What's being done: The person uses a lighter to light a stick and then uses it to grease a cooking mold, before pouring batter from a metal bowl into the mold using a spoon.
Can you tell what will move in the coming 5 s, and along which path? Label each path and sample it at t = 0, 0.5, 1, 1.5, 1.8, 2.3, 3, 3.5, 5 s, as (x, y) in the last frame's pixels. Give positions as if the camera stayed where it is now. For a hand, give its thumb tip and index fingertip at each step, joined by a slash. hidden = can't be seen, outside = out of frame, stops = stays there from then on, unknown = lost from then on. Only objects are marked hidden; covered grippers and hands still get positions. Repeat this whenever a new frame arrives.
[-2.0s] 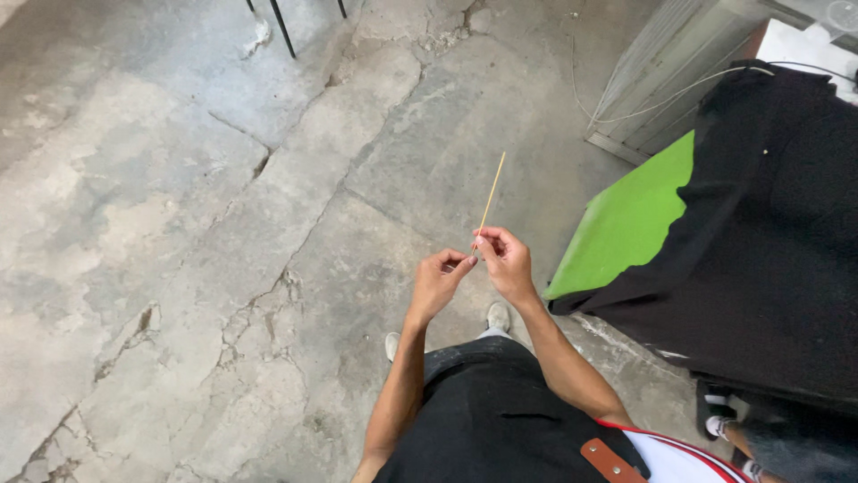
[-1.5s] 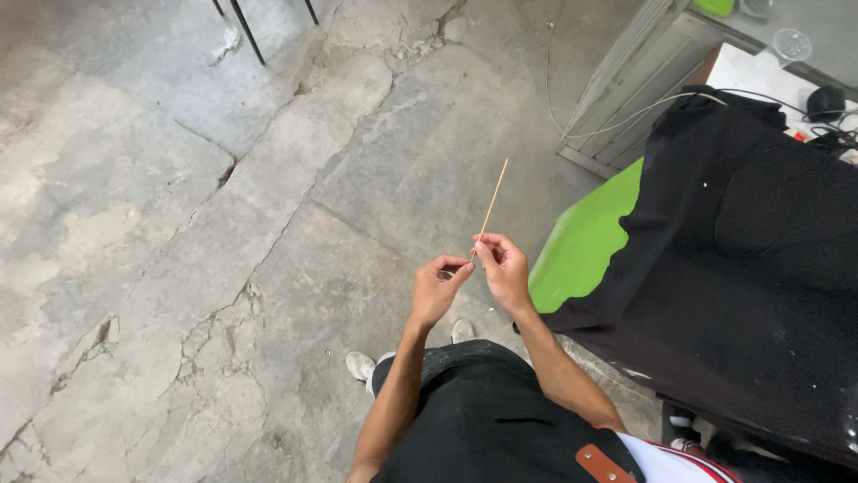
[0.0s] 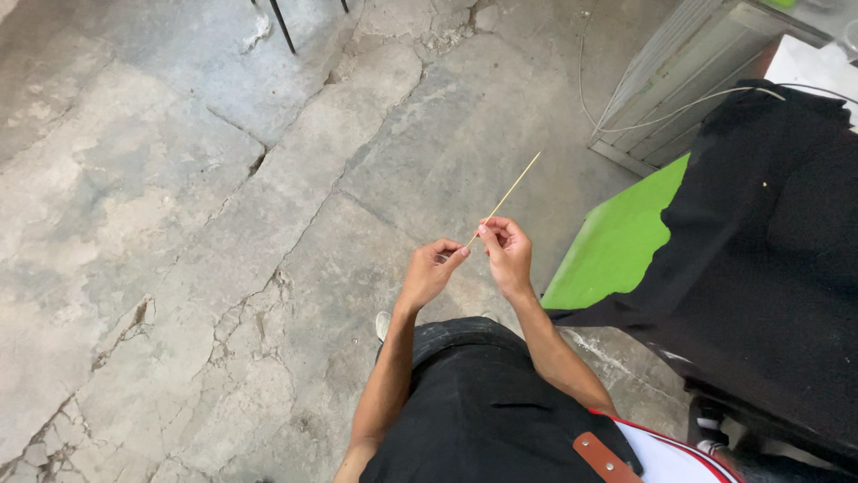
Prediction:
thin wooden skewer: (504, 199) (526, 200) (512, 208) (500, 199) (480, 171) (485, 175) (570, 334) outside outside
left hand: (466, 251)/(465, 251) (457, 243)/(462, 252) (459, 257)/(454, 256) (446, 242)/(444, 241) (424, 213)/(431, 217) (437, 218)/(433, 221) (507, 328)/(497, 340) outside outside
right hand: (483, 227)/(483, 223) (502, 226)/(503, 221) (490, 234)/(491, 228) (477, 227)/(478, 221) (459, 203)/(460, 197) (460, 207)/(462, 201) (524, 343)/(533, 339) outside outside

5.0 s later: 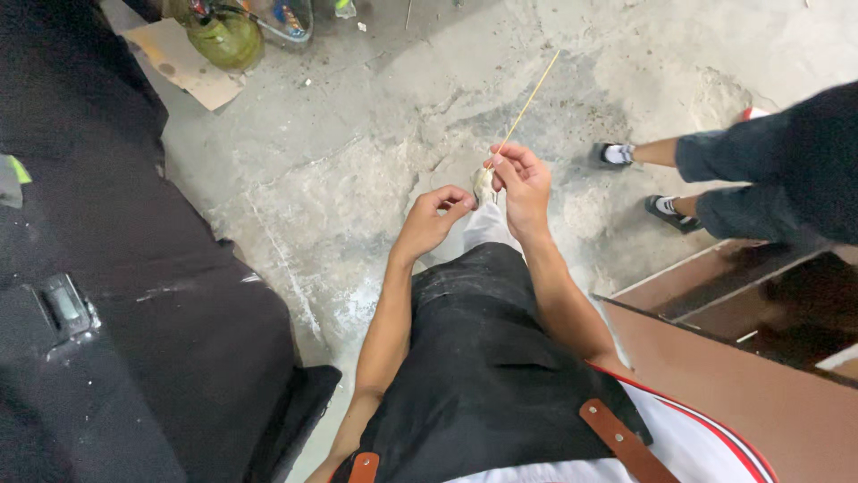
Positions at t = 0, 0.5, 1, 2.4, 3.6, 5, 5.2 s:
thin wooden skewer: (521, 114) (477, 16) outside (37, 296) (4, 340) outside outside
green lighter: hidden hidden hidden hidden (30, 263) outside outside
left hand: (467, 206)/(470, 206) (456, 101)/(444, 80) (416, 62)/(403, 47) (103, 281)/(109, 280) (56, 324)/(63, 322) outside outside
right hand: (498, 159)/(495, 149) (456, 72)/(460, 65) (412, 14)/(410, 7) (94, 233)/(120, 231) (28, 268)/(13, 267) outside outside

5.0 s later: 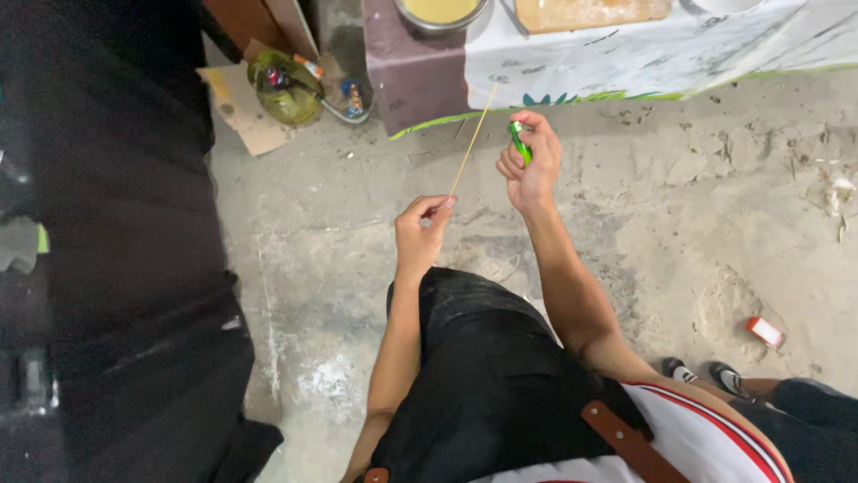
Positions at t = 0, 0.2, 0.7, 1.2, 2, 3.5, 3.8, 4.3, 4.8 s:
thin wooden skewer: (472, 142) (493, 104) (496, 8) outside outside outside stops
green lighter: (520, 142) (543, 95) (537, 10) outside outside outside stops
left hand: (452, 202)/(451, 198) (467, 161)/(467, 158) (458, 61)/(455, 62) (443, 33)/(442, 35) (438, 21)/(439, 22) (430, 11)/(430, 13) stops
right hand: (525, 133)/(518, 121) (548, 86)/(543, 73) (546, 0)/outside outside outside outside stops

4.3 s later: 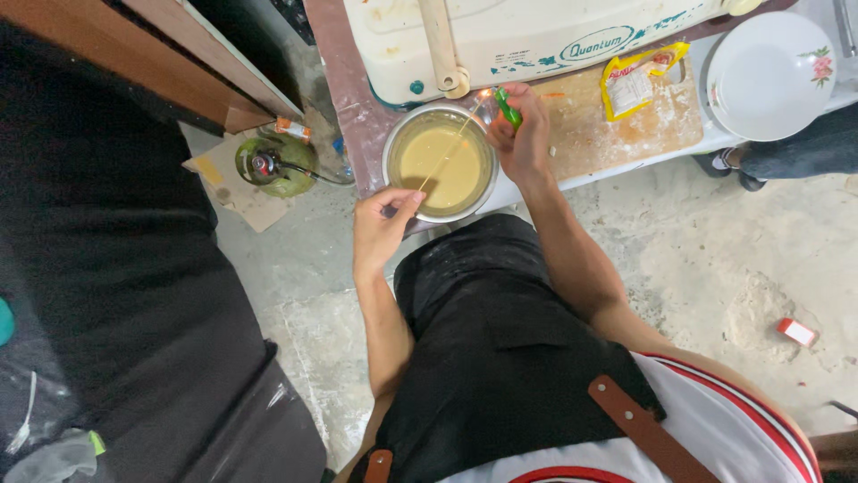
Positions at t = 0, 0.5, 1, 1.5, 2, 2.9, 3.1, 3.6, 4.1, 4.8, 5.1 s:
right hand: (513, 98)/(504, 94) (513, 97)/(504, 93) (511, 101)/(504, 96) (513, 99)/(505, 94) (511, 97)/(508, 92) (507, 100)/(499, 86) (506, 101)/(504, 95) (507, 98)/(501, 91) (504, 99)/(493, 81) (509, 96)/(506, 89) (509, 97)/(492, 88)

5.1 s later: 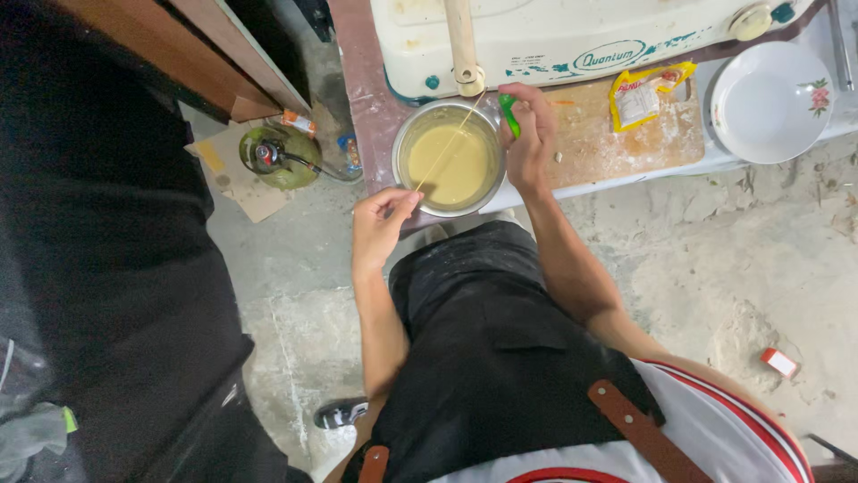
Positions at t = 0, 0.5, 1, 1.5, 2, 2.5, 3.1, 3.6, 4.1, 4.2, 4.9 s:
thin wooden skewer: (450, 141) (399, 161) (396, 201) (411, 202) (414, 191) (415, 175) (416, 175) (420, 167) (438, 113) (444, 92) (490, 3)
green lighter: (509, 115) (442, 130) (419, 157) (439, 156) (442, 145) (446, 132) (447, 127) (457, 130) (590, 72) (594, 75) hidden
cream stove knob: (471, 82) (471, 82) (471, 82) (471, 82) (471, 82) (471, 82) (471, 82) (471, 82) (471, 82) (471, 82) (591, 12)
left hand: (416, 199)/(418, 195) (389, 229)/(391, 226) (409, 265)/(411, 261) (424, 266)/(425, 264) (419, 254)/(420, 251) (417, 243)/(418, 240) (417, 239)/(418, 236) (418, 233)/(422, 231) (430, 173)/(432, 171) (435, 155)/(437, 153) (475, 50)/(476, 58)
right hand: (519, 102)/(503, 93) (451, 110)/(436, 103) (420, 137)/(411, 131) (436, 134)/(427, 127) (442, 124)/(434, 116) (447, 110)/(440, 104) (448, 106)/(442, 101) (458, 113)/(447, 90) (581, 67)/(583, 62) (583, 74)/(585, 72) (546, 41)/(570, 35)

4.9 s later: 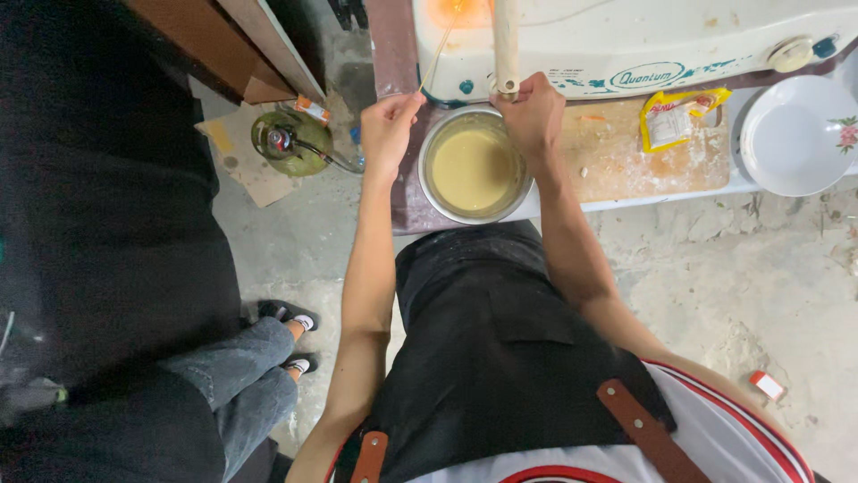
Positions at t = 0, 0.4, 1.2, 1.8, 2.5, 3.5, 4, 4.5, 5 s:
thin wooden skewer: (437, 54) (448, 24) (449, 21) hidden hidden (404, 54) (398, 50) (403, 91) (416, 117)
cream stove knob: (504, 93) (502, 91) (496, 84) (492, 87) (499, 57) (498, 75) (498, 80) (503, 93) (503, 93)
left hand: (420, 97)/(423, 102) (430, 61)/(432, 70) (443, 31)/(441, 40) (440, 35)/(435, 53) (433, 45)/(429, 56) (388, 78)/(399, 91) (383, 68)/(379, 78) (388, 118)/(383, 121) (400, 133)/(398, 129)
right hand: (492, 94)/(515, 91) (494, 92)/(511, 80) (491, 86)/(495, 69) (490, 99)/(489, 78) (488, 60)/(518, 47) (488, 77)/(518, 68) (487, 81)/(516, 73) (520, 98)/(533, 100) (537, 163)/(550, 152)

